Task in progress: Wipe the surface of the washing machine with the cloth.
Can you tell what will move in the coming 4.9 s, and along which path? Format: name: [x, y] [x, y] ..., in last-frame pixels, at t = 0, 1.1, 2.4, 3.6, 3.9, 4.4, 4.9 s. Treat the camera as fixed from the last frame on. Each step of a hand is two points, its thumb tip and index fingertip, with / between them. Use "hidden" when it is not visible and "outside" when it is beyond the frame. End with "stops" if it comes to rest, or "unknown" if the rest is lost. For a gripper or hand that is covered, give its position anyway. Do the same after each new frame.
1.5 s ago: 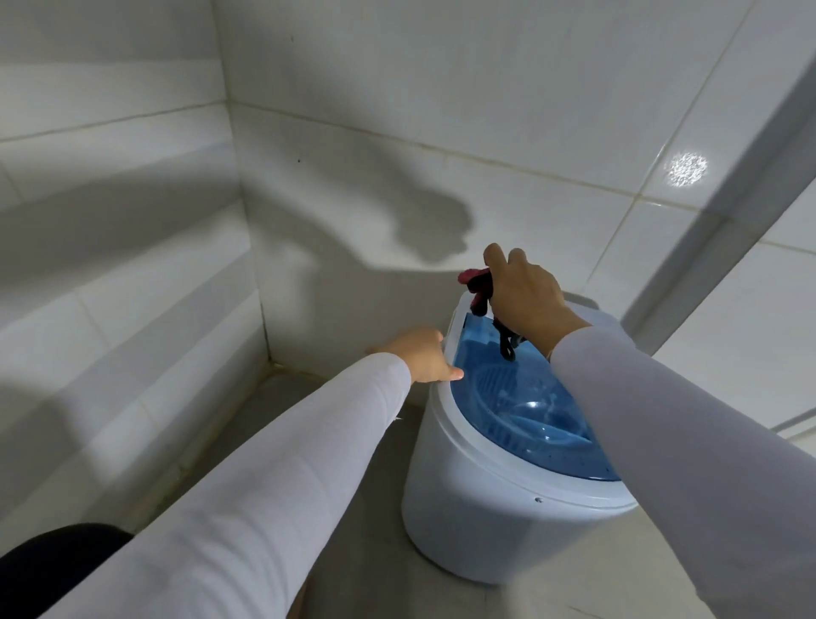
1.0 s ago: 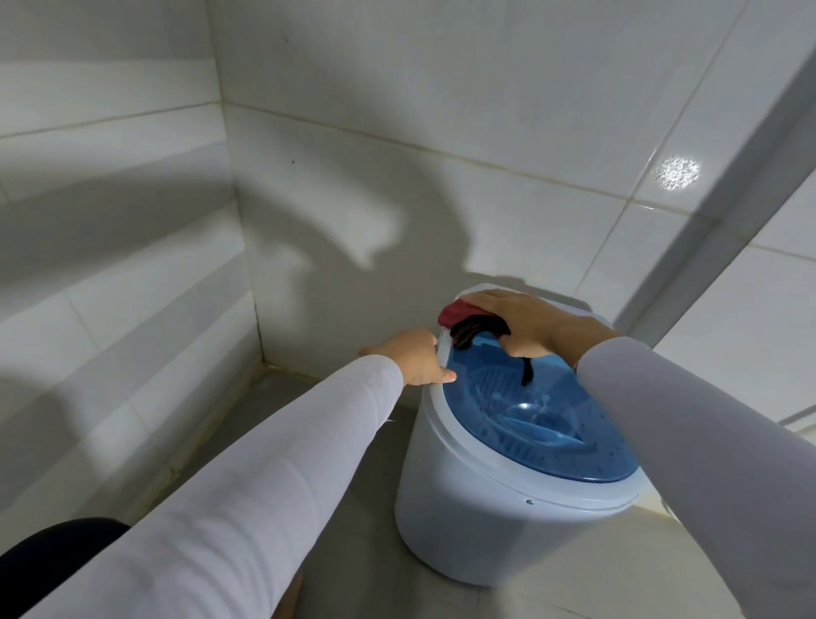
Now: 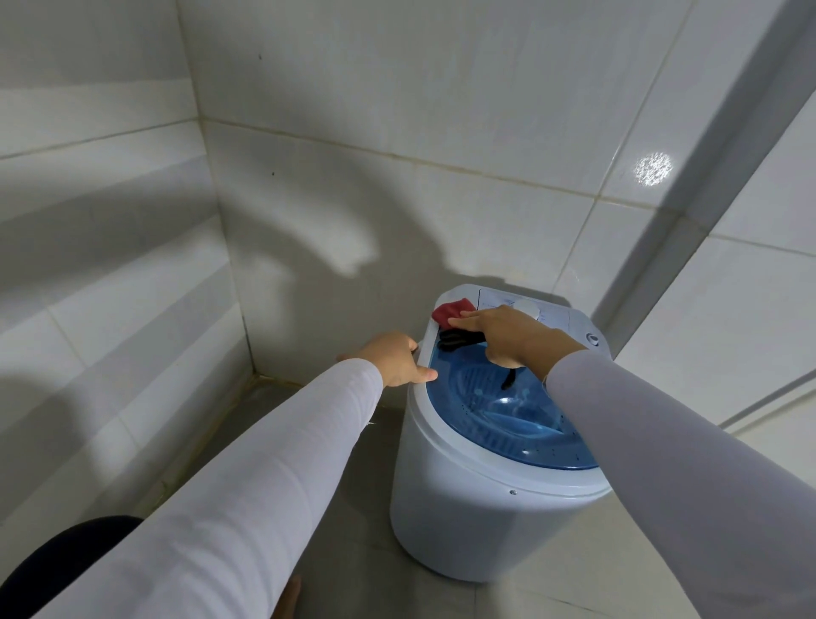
red cloth with black trim: [456, 322] [508, 335] [587, 360] [468, 349] [466, 353] [483, 360] [511, 365]
right hand: [499, 337]/[447, 313] [551, 343]/[496, 327] [624, 372]/[574, 353] [483, 354]/[446, 336] [486, 355]/[445, 344] [506, 347]/[468, 360] [532, 356]/[496, 365]

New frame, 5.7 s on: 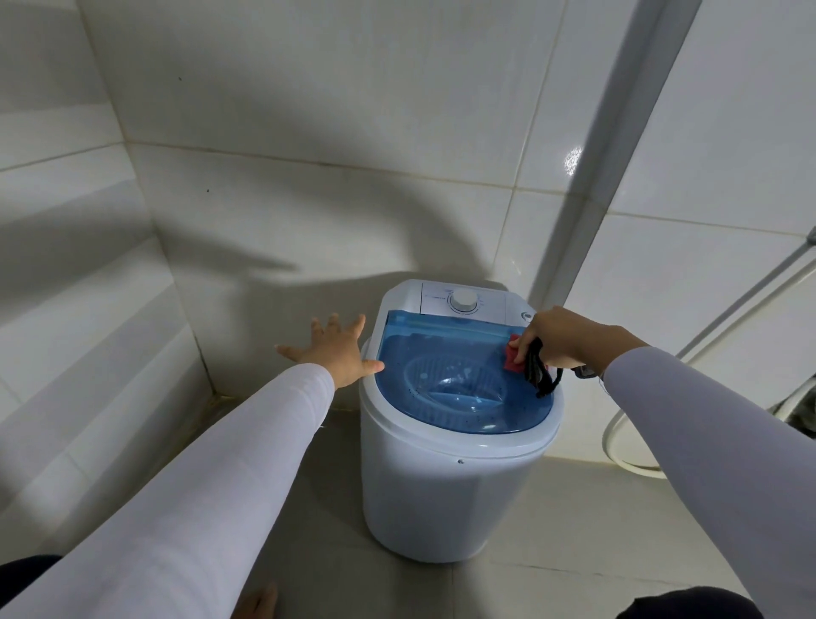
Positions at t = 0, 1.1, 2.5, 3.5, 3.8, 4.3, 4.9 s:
red cloth with black trim: [527, 360] [452, 334] [423, 363] [484, 370] [507, 375] [530, 380] [548, 385]
left hand: [385, 361]/[360, 310] [384, 361]/[358, 311] [388, 331]/[357, 293] stops
right hand: [549, 348]/[516, 362] [485, 316]/[435, 331] [446, 345]/[403, 362] [510, 352]/[463, 368] [535, 358]/[485, 372] [559, 368]/[511, 378] [576, 376]/[530, 385]

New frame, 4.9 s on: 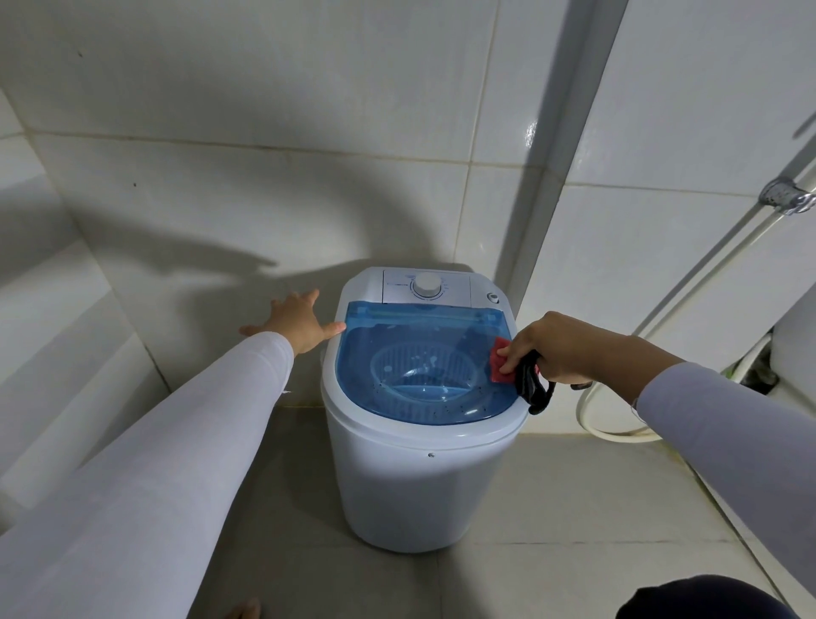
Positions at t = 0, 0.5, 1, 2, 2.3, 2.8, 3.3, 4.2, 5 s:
red cloth with black trim: [516, 368] [519, 360] [361, 371] [459, 381] [506, 388] [532, 388] [370, 387] [450, 408] [535, 394]
left hand: [344, 325]/[314, 287] [344, 324]/[312, 287] [345, 324]/[312, 288] [346, 324]/[314, 291] [345, 324]/[312, 292] [344, 325]/[312, 290] [344, 324]/[311, 291] [348, 323]/[314, 293] [377, 355]/[335, 308]
right hand: [543, 356]/[498, 369] [553, 341]/[502, 361] [384, 344]/[333, 360] [472, 359]/[440, 380] [523, 368]/[487, 388] [551, 367]/[511, 385] [392, 366]/[345, 368] [465, 386]/[431, 404] [529, 391]/[520, 388]

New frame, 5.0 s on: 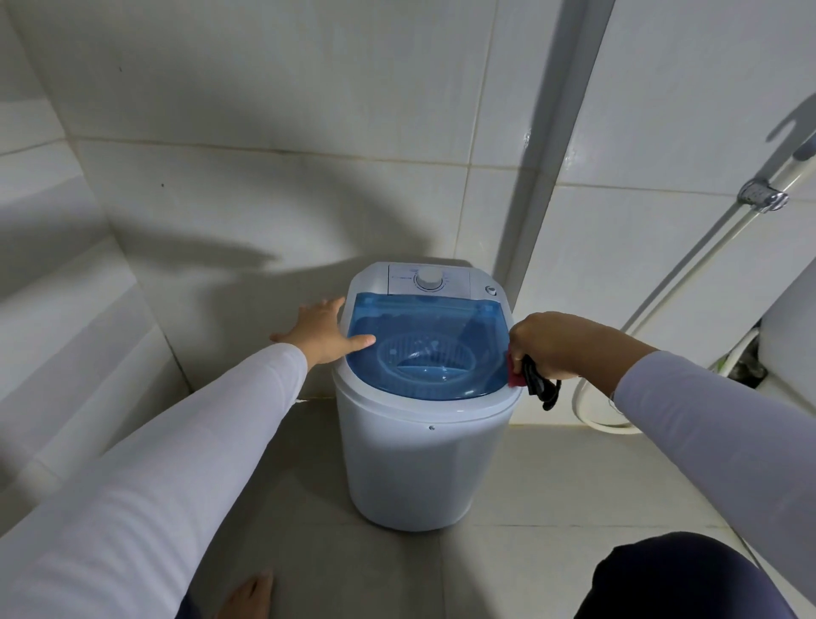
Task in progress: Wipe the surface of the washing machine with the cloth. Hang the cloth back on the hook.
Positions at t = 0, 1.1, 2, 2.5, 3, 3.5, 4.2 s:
red cloth with black trim: [527, 374] [448, 352] [447, 365] [425, 362] [454, 343] [444, 271] [416, 253]
left hand: [383, 339]/[344, 298] [383, 344]/[358, 303] [384, 345]/[357, 306] [382, 346]/[368, 307] [390, 346]/[364, 303] [423, 267]/[425, 245] [432, 210]/[416, 221]
right hand: [521, 371]/[513, 369] [460, 362]/[423, 338] [448, 350]/[422, 361] [435, 356]/[404, 358] [473, 337]/[441, 329] [449, 267]/[433, 256] [442, 238]/[445, 207]

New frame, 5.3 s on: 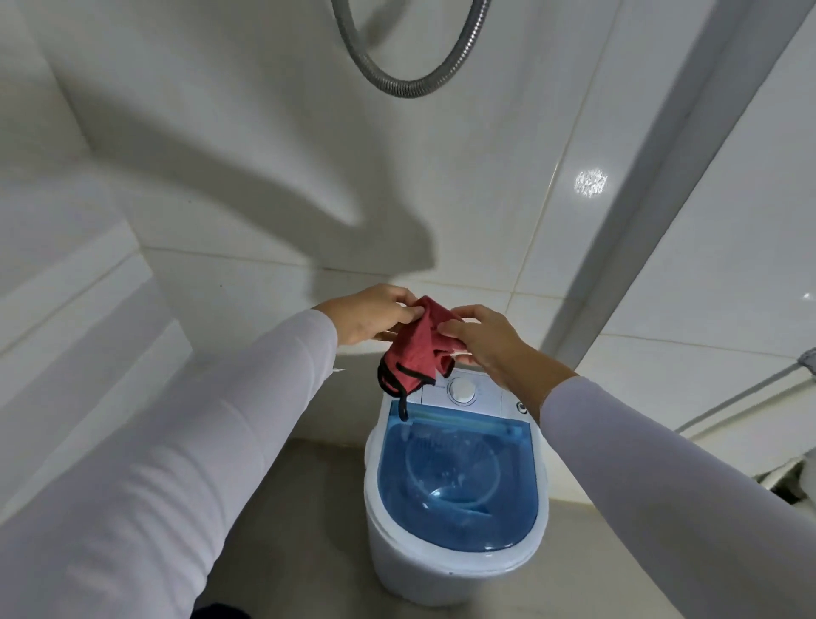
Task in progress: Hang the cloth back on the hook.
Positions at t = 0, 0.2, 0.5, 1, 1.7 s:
red cloth with black trim: [418, 346] [387, 306] [229, 72] outside outside
left hand: [423, 313]/[423, 317] [385, 261]/[396, 253] outside outside outside
right hand: [439, 330]/[446, 316] [419, 307]/[414, 286] [296, 51]/[280, 63] unknown

